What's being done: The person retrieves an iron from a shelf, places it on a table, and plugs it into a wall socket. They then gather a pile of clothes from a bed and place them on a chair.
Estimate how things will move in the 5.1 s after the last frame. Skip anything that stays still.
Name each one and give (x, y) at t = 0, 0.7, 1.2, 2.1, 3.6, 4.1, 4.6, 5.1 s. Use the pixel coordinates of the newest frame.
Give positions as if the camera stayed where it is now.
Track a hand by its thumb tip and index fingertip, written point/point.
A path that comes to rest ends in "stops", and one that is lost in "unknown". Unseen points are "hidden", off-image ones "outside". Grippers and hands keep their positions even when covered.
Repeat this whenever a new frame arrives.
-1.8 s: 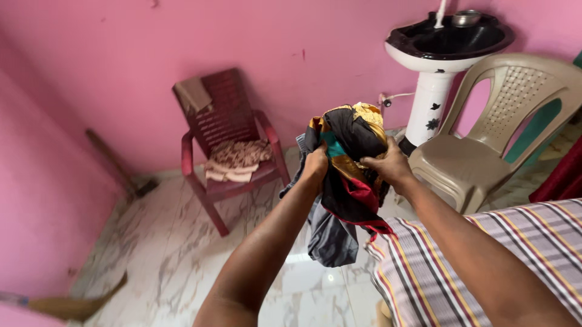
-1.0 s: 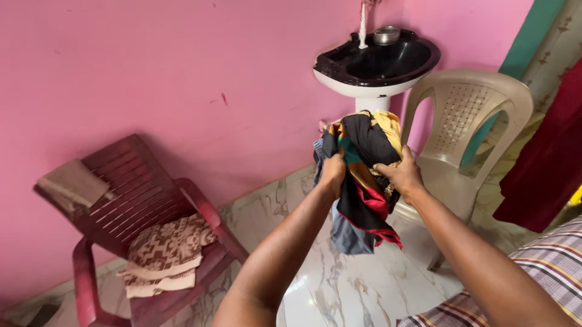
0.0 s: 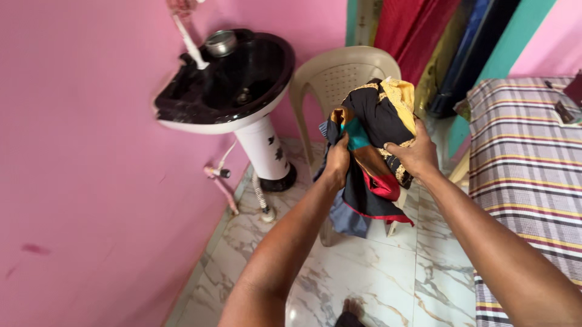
bundle of mixed clothes: (368, 153) (349, 128) (347, 159) (334, 143) (354, 223) (350, 219) (342, 224) (340, 260)
beige plastic chair: (341, 95) (341, 95) (341, 95) (335, 86) (292, 178) (284, 168) (273, 174) (262, 232)
left hand: (344, 132)/(349, 136) (352, 127)/(344, 133) (362, 155)/(359, 155) (334, 74)/(330, 52) (304, 161)/(303, 163) (306, 153)/(318, 146) (287, 161)/(297, 162) (265, 236)/(276, 239)
right hand: (386, 146)/(409, 119) (362, 144)/(369, 139) (379, 179)/(383, 175) (352, 109)/(356, 107) (311, 146)/(314, 140) (281, 151)/(309, 149) (281, 191)/(304, 177) (287, 275)/(292, 277)

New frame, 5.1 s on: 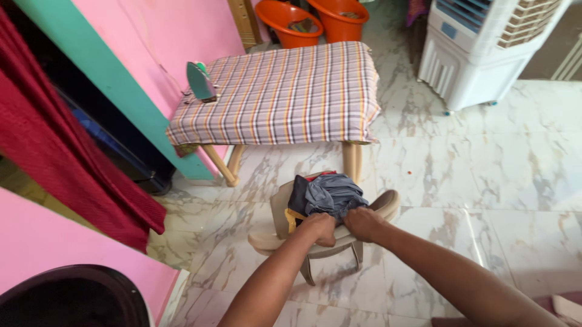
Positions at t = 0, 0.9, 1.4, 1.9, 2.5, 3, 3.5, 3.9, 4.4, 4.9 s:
bundle of mixed clothes: (326, 198) (412, 206) (438, 175) (433, 145) (433, 131) (436, 116) (445, 101) (449, 92) (454, 90) (449, 90)
beige plastic chair: (323, 241) (438, 244) (458, 203) (443, 157) (435, 128) (429, 108) (447, 89) (460, 74) (469, 70) (462, 66)
left hand: (326, 239)/(325, 234) (476, 253)/(469, 248) (504, 209)/(496, 202) (482, 163)/(475, 158) (484, 140)/(483, 140) (467, 124)/(467, 122) (463, 106)/(464, 103) (474, 99)/(467, 90) (474, 98)/(466, 90) (477, 94)/(463, 91)
right hand: (351, 225)/(351, 222) (507, 244)/(499, 244) (513, 206)/(510, 205) (493, 165)/(489, 165) (506, 142)/(501, 146) (484, 131)/(482, 135) (471, 114)/(471, 117) (468, 104)/(469, 105) (467, 102)/(467, 90) (471, 108)/(475, 92)

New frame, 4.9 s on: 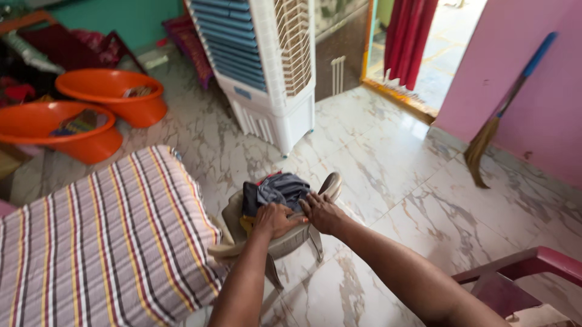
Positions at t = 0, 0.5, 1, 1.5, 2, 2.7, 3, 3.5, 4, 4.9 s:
beige plastic chair: (277, 238) (296, 234) (296, 234) (296, 234) hidden hidden hidden hidden hidden hidden
left hand: (308, 222)/(292, 212) (315, 192)/(311, 192) (408, 193)/(415, 162) (462, 168)/(471, 142) (474, 114)/(476, 95) (461, 54)/(461, 42) (442, 39)/(440, 30) (421, 13)/(415, 7) (397, 1)/outside outside
right hand: (307, 217)/(302, 198) (349, 192)/(351, 197) (445, 177)/(449, 185) (500, 147)/(498, 145) (545, 90)/(537, 87) (503, 46)/(497, 46) (485, 28)/(482, 29) (447, 4)/(450, 10) outside/(418, 1) outside

